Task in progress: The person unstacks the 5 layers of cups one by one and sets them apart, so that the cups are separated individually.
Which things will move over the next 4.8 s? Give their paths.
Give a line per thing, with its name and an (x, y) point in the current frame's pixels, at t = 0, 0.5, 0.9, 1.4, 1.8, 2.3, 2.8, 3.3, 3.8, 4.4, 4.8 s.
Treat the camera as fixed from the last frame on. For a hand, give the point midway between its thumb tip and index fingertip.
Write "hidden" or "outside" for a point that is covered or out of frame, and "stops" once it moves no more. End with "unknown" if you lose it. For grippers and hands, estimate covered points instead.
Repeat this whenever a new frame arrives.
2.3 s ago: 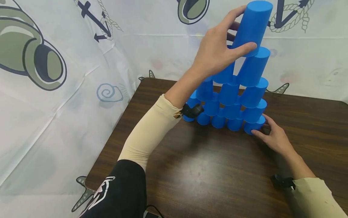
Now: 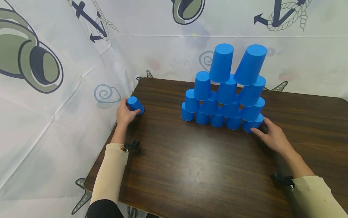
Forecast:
blue plastic cup: (221, 62) (221, 62) (221, 62) (221, 62) (221, 62) (221, 66) (223, 65) (201, 58) (167, 84) (155, 106) (155, 108)
left hand: (130, 104) (131, 105) (130, 102) (137, 74) (188, 58) (217, 57) (219, 55) (186, 49) (154, 77) (148, 100) (148, 102)

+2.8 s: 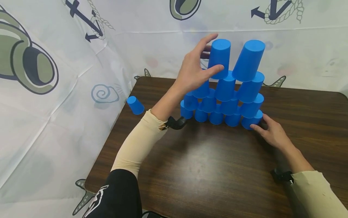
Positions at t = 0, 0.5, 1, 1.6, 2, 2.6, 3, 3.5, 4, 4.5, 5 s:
blue plastic cup: (219, 58) (191, 50) (158, 79) (151, 103) (151, 105) (151, 106) (152, 106) (157, 105) stops
left hand: (215, 50) (182, 45) (150, 74) (147, 99) (147, 101) (146, 102) (145, 102) (143, 96) (168, 69) (238, 51) (251, 52)

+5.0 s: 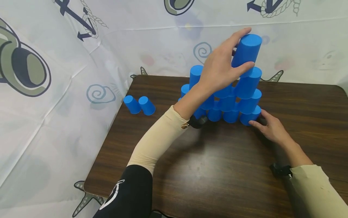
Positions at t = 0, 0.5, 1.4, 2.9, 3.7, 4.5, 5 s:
blue plastic cup: (247, 53) (206, 48) (162, 102) (168, 106) stops
blue plastic cup: (195, 75) (195, 75) (195, 75) (195, 75) (202, 79) (176, 79) (132, 105)
left hand: (247, 47) (201, 43) (158, 98) (163, 92) (198, 72) (166, 74) (122, 98)

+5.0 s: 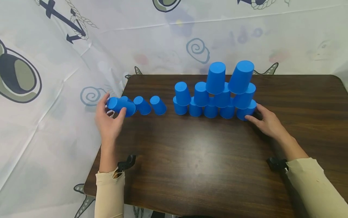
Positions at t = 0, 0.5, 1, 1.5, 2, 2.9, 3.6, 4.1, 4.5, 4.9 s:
blue plastic cup: (121, 107) (120, 120) (120, 118) (112, 119) stops
blue plastic cup: (216, 78) (216, 78) (216, 78) (216, 78) (216, 78) (216, 78) (211, 79) (154, 108) (135, 119) (136, 118)
left hand: (114, 100) (113, 114) (114, 113) (109, 111) (144, 95) (210, 73) (208, 75) (148, 103) (129, 115) (130, 114)

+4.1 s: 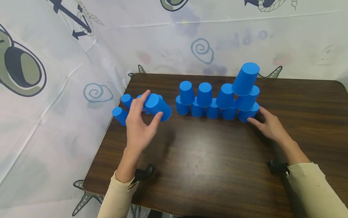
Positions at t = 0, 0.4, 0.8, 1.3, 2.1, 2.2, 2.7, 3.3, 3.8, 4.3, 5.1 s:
blue plastic cup: (158, 107) (138, 117) (139, 116) (139, 115) stops
blue plastic cup: (246, 79) (246, 79) (246, 79) (246, 79) (246, 79) (246, 79) (246, 79) (251, 77) (247, 75) (193, 97) (154, 117)
left hand: (152, 101) (132, 113) (133, 112) (132, 111) (141, 100) (150, 96) (221, 92) (252, 74) (248, 70) (189, 92) (149, 113)

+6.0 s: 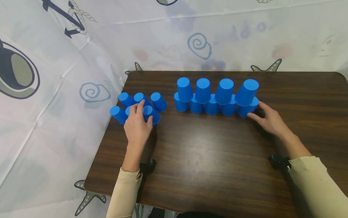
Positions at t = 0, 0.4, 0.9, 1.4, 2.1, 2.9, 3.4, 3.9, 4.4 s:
blue plastic cup: (184, 89) (184, 89) (185, 88) (183, 89) (112, 118) (112, 128) stops
left hand: (144, 108) (170, 97) (183, 83) (180, 84) (103, 112) (105, 122) (100, 120) (142, 108) (200, 84)

